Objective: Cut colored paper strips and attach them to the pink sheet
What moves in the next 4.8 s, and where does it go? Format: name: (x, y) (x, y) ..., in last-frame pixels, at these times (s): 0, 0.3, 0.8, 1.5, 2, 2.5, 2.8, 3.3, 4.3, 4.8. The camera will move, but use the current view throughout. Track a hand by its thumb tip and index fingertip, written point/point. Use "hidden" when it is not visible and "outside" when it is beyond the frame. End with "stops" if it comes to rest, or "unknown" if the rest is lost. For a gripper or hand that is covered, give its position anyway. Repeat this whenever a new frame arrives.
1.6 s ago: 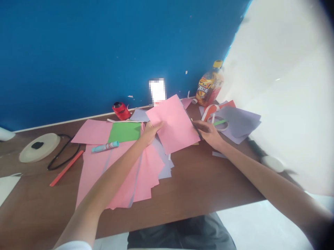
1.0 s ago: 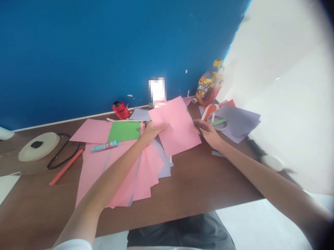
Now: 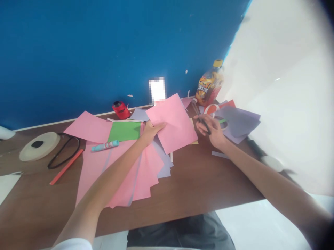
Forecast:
pink paper sheet: (172, 124) (171, 123) (169, 122) (176, 129) (177, 130) (177, 130) (177, 129) stops
black-handled scissors: (202, 122) (201, 126) (202, 126) (196, 123) (196, 124) stops
right hand: (202, 122)/(197, 118) (197, 127)/(194, 125) (198, 124)/(196, 125) (194, 127)/(191, 124) (194, 126)/(190, 123) (193, 127)/(190, 122) (193, 127)/(190, 121) (194, 127)/(189, 121) (194, 127)/(191, 123) (193, 127)/(190, 121)

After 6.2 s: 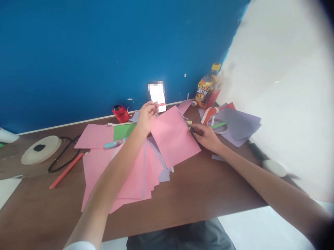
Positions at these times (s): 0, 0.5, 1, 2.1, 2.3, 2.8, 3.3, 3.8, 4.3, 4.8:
pink paper sheet: (175, 135) (175, 138) (175, 137) (177, 142) (178, 144) (181, 146) (179, 143) (179, 146) (179, 146) (181, 148)
black-handled scissors: (191, 129) (191, 129) (193, 128) (193, 130) (194, 128) (194, 128) (213, 118) (198, 131) (196, 131) (194, 130)
left hand: (156, 107)/(153, 102) (168, 110)/(168, 109) (170, 101)/(169, 96) (177, 113)/(171, 120) (178, 114)/(173, 121) (179, 115)/(177, 121) (175, 115)/(171, 121) (179, 117)/(176, 123) (177, 118)/(176, 122) (178, 117)/(179, 121)
right hand: (192, 133)/(187, 127) (192, 135)/(188, 128) (193, 134)/(189, 127) (192, 135)/(189, 131) (191, 135)/(189, 131) (192, 134)/(190, 130) (207, 115)/(207, 115) (194, 133)/(192, 133) (194, 133)/(193, 135) (192, 136)/(191, 134)

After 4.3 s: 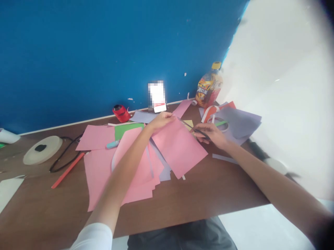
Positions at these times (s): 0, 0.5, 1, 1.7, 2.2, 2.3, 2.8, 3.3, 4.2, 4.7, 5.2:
pink paper sheet: (179, 145) (181, 147) (183, 152) (185, 148) (185, 149) (185, 149) (185, 150) (185, 151) (178, 143) (179, 141) (176, 130)
black-handled scissors: (196, 131) (194, 130) (193, 129) (197, 126) (195, 128) (195, 129) (195, 130) (195, 130) (197, 124) (195, 127) (200, 120)
left hand: (177, 117)/(176, 121) (178, 117)/(178, 120) (184, 120)/(183, 125) (182, 117)/(180, 121) (183, 117)/(181, 123) (184, 118)/(182, 123) (185, 120)/(184, 124) (185, 120)/(182, 125) (175, 115)/(171, 120) (175, 121)/(170, 119) (165, 116)/(165, 112)
right hand: (194, 133)/(193, 134) (192, 135)/(191, 134) (192, 134)/(190, 133) (194, 128)/(192, 126) (193, 132)/(191, 131) (193, 132)/(191, 132) (192, 133)/(189, 131) (192, 133)/(188, 130) (195, 129)/(192, 125) (193, 132)/(192, 126) (199, 126)/(199, 119)

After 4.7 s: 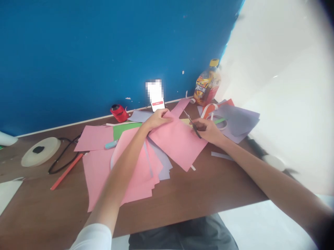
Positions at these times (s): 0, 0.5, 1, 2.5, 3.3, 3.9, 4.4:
pink paper sheet: (177, 140) (175, 128) (172, 140) (174, 145) (177, 147) (176, 136) (178, 136)
black-handled scissors: (194, 126) (199, 118) (195, 122) (192, 126) (192, 126) (199, 120) (198, 126)
left hand: (173, 120)/(169, 118) (163, 114)/(164, 110) (164, 121)/(170, 120) (158, 118)/(156, 114) (165, 133)/(163, 125) (170, 113)/(168, 114) (164, 105)/(168, 113)
right hand: (192, 131)/(191, 125) (198, 124)/(197, 117) (197, 127)/(193, 117) (196, 132)/(192, 122) (196, 132)/(192, 124) (193, 126)/(192, 123) (193, 131)/(193, 125)

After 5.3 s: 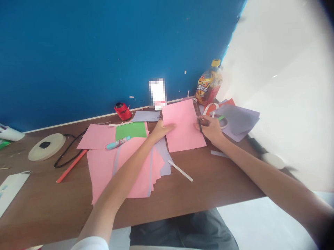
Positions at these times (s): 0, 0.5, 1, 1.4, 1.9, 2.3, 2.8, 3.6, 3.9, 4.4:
pink paper sheet: (183, 126) (183, 127) (177, 120) (176, 119) (174, 119) stops
left hand: (176, 125)/(176, 122) (179, 129)/(177, 123) (173, 124)/(171, 116) stops

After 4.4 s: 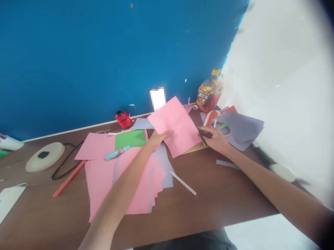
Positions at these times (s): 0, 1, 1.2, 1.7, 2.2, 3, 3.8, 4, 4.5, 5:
pink paper sheet: (175, 127) (175, 127) (176, 126) (176, 128) (176, 128) (179, 130) (182, 132) stops
black-handled scissors: (201, 134) (203, 127) (204, 126) (207, 122) (206, 126) (203, 133) stops
left hand: (173, 134)/(171, 123) (171, 131)/(169, 122) (170, 130)/(168, 121) (171, 131)/(170, 125) (171, 131)/(170, 126) (174, 134)/(173, 125) (176, 136)/(175, 128) stops
right hand: (196, 136)/(194, 132) (202, 132)/(200, 127) (206, 131)/(203, 124) (209, 129)/(207, 118) unknown

